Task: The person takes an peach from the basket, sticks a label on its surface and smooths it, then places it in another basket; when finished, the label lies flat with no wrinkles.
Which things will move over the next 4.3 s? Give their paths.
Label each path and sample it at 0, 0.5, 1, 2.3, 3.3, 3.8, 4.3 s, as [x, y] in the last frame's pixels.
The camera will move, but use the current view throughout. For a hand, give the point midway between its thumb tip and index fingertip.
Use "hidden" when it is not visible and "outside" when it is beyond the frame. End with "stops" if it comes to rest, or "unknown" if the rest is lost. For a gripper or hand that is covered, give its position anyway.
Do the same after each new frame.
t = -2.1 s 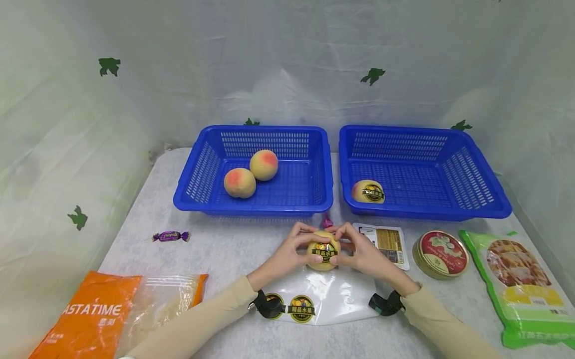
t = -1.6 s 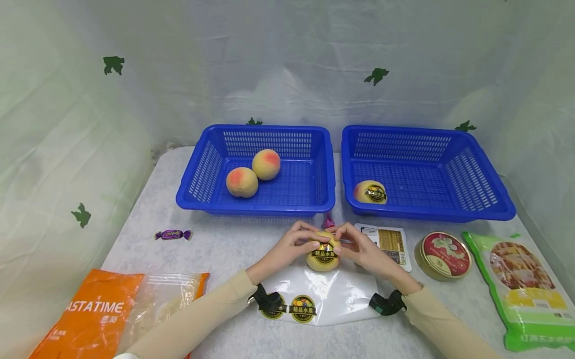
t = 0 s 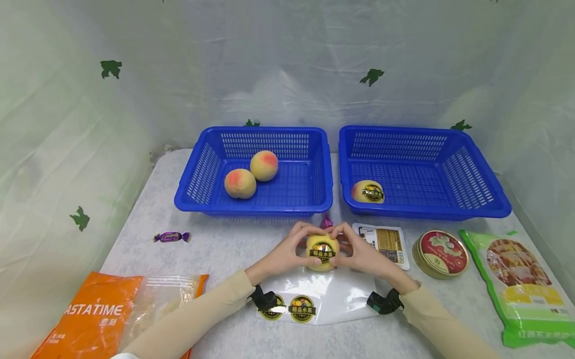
yellow peach with black and gold label: [322, 252] [323, 252] [321, 254] [374, 160] [370, 167] [363, 171] [363, 171]
left hand: [315, 247] [312, 243] [321, 249] [376, 156] [369, 165] [362, 150] [314, 154]
right hand: [322, 250] [319, 252] [364, 224] [405, 206] stops

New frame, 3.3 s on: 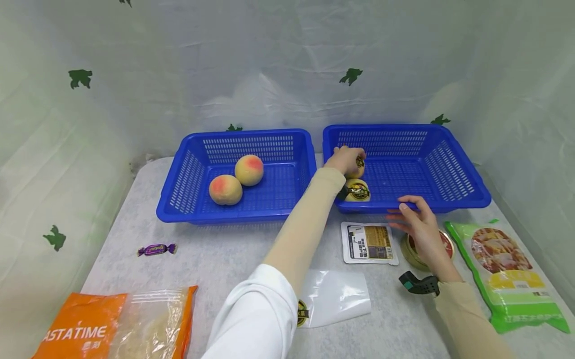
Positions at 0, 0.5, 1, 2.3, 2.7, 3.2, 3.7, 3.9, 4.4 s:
yellow peach with red blush: [226, 189] [226, 189] [226, 189] [226, 189] [226, 189] [223, 192] [229, 176] [239, 175] [284, 198]
left hand: [354, 163] [346, 149] [297, 156] [201, 205] stops
right hand: [391, 202] [391, 204] [393, 205] [226, 177] [215, 181] [211, 184] [221, 166] [234, 165] [277, 186]

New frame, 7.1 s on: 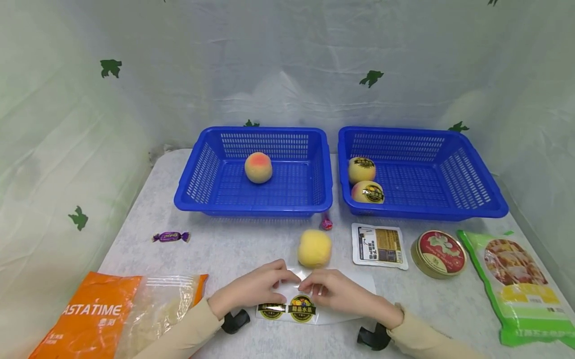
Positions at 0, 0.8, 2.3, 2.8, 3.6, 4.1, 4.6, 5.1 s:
black and gold sticker label: [302, 309] [302, 308] [315, 248] stops
left hand: [285, 292] [287, 290] [292, 271] [304, 245] [305, 241] [307, 240] [307, 242] [310, 249]
right hand: [298, 294] [297, 302] [310, 241] [309, 239] [313, 237] [314, 235] [318, 243] [317, 247]

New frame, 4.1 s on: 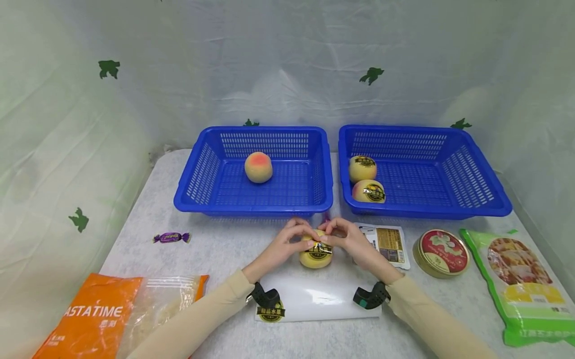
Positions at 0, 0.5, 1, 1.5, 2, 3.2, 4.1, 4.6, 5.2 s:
yellow peach with red blush: [315, 250] [315, 249] [316, 249] [315, 249] [316, 250] [315, 251] [315, 250] [316, 252] [337, 248]
black and gold sticker label: [319, 248] [317, 248] [316, 249] [316, 248] [319, 249] [317, 252] [317, 250] [318, 251] [336, 245]
left hand: [307, 240] [308, 243] [310, 249] [311, 250] [310, 245] [304, 244] [304, 246] [311, 246] [336, 244]
right hand: [314, 236] [319, 244] [317, 248] [318, 248] [320, 244] [318, 251] [320, 249] [336, 238] [406, 207]

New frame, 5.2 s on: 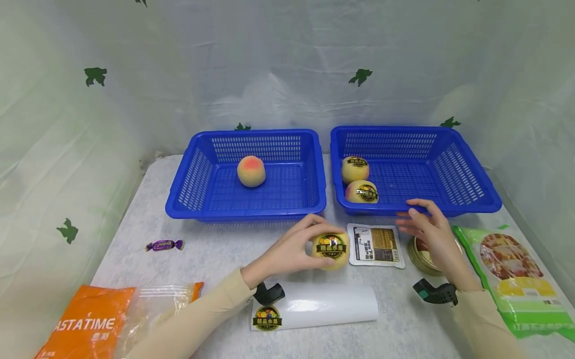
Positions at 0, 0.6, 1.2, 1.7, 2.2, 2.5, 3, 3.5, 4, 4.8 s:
yellow peach with red blush: [331, 249] [377, 174] [395, 177] [394, 183] [392, 194] stops
black and gold sticker label: [330, 246] [379, 170] [400, 173] [401, 178] [397, 191] stops
left hand: [330, 245] [379, 170] [399, 175] [398, 181] [387, 188] [381, 172] [310, 162] [235, 202] [220, 211] [219, 204]
right hand: [399, 206] [400, 205] [401, 205] [401, 205] [401, 205] [401, 206] [401, 206] [352, 182] [273, 145] [232, 165]

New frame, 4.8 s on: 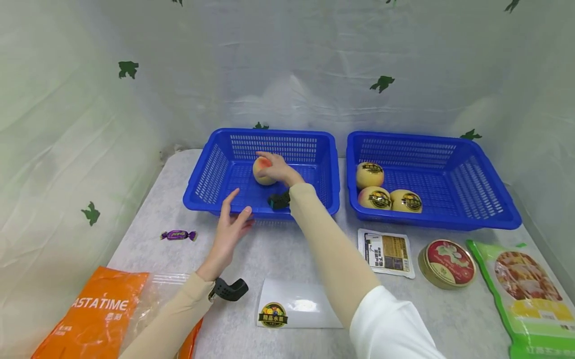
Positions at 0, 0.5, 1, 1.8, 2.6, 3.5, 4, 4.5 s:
yellow peach with red blush: [265, 171] [272, 174] [276, 159] [332, 204] [325, 255] stops
left hand: [234, 198] [235, 199] [236, 199] [237, 199] [236, 199] [273, 291] [273, 295] [272, 297]
right hand: [249, 162] [260, 169] [265, 149] [325, 198] [317, 253] [291, 292] [274, 317] [272, 320]

